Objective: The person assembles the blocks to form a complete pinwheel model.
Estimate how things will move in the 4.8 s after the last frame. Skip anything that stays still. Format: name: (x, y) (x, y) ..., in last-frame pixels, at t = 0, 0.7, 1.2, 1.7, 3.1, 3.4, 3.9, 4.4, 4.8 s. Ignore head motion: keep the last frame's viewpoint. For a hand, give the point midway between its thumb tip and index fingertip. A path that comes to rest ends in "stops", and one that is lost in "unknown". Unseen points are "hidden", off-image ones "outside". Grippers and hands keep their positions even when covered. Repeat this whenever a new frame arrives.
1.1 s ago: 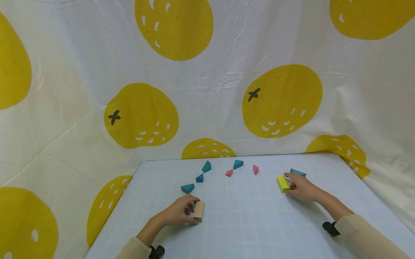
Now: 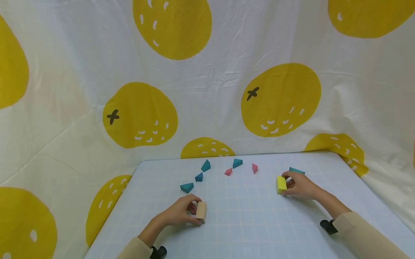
plain wooden rectangular block: (202, 212) (211, 216) (224, 225) (236, 225) (245, 223) stops
yellow rectangular block: (281, 184) (274, 187) (264, 191) (256, 196) (245, 205) stops
left hand: (201, 215) (212, 219) (224, 230) (237, 231) (245, 228) (246, 230) (246, 233) stops
right hand: (282, 188) (274, 190) (264, 195) (255, 201) (247, 206) stops

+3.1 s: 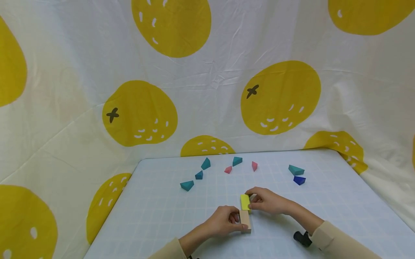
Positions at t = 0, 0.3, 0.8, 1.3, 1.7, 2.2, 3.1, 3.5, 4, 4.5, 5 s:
left hand: (245, 226) (246, 227) (246, 230) (245, 231) (245, 231) (245, 232) (245, 217) stops
right hand: (246, 203) (245, 203) (245, 204) (244, 204) (244, 204) (245, 204) (269, 198) (288, 191) (304, 181) (302, 185) (298, 185)

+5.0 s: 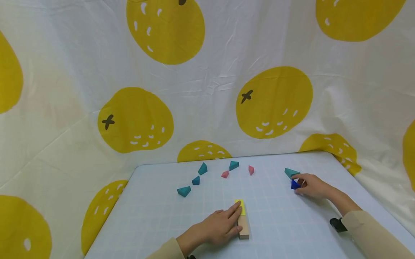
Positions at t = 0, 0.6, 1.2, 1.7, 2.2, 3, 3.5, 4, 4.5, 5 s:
dark blue triangular block: (295, 185) (293, 186) (288, 187) (277, 187) (266, 190) (249, 194) (243, 195) (242, 196) (240, 196) (236, 196)
right hand: (294, 187) (293, 188) (288, 189) (277, 189) (266, 192) (249, 196) (242, 199) (241, 200) (243, 200) (239, 198)

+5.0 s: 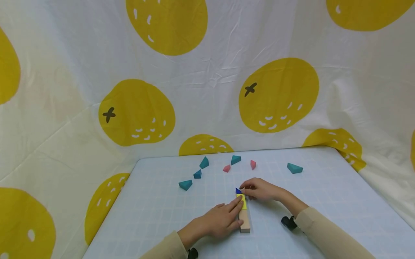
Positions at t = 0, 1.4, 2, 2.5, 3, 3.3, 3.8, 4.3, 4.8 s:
teal triangular block: (294, 168) (294, 168) (294, 168) (294, 168) (294, 168) (294, 168) (294, 168) (291, 169) (281, 175)
right hand: (241, 193) (244, 191) (268, 183) (285, 174) (295, 169) (296, 170) (296, 170) (293, 171) (283, 177)

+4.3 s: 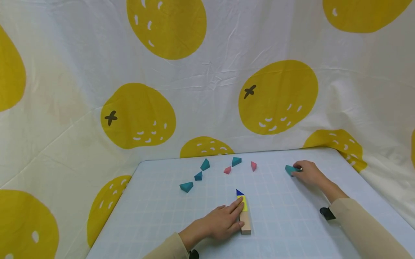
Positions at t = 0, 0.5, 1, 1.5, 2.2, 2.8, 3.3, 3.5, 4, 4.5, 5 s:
teal triangular block: (291, 170) (281, 176) (272, 179) (262, 183) (252, 188) (247, 190) stops
right hand: (294, 172) (283, 178) (273, 183) (264, 186) (253, 190) (247, 192) (247, 192) (246, 193) stops

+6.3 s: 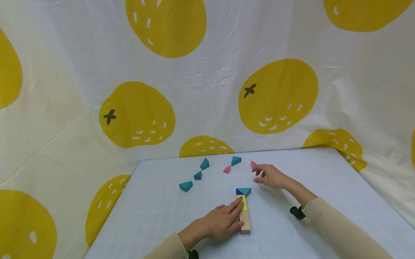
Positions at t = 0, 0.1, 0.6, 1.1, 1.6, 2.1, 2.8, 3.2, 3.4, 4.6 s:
pink triangular block: (253, 165) (253, 165) (254, 165) (251, 168) (248, 172) (247, 175) (242, 180) stops
right hand: (253, 178) (255, 173) (254, 165) (251, 169) (250, 173) (248, 177) (242, 183) (240, 181) stops

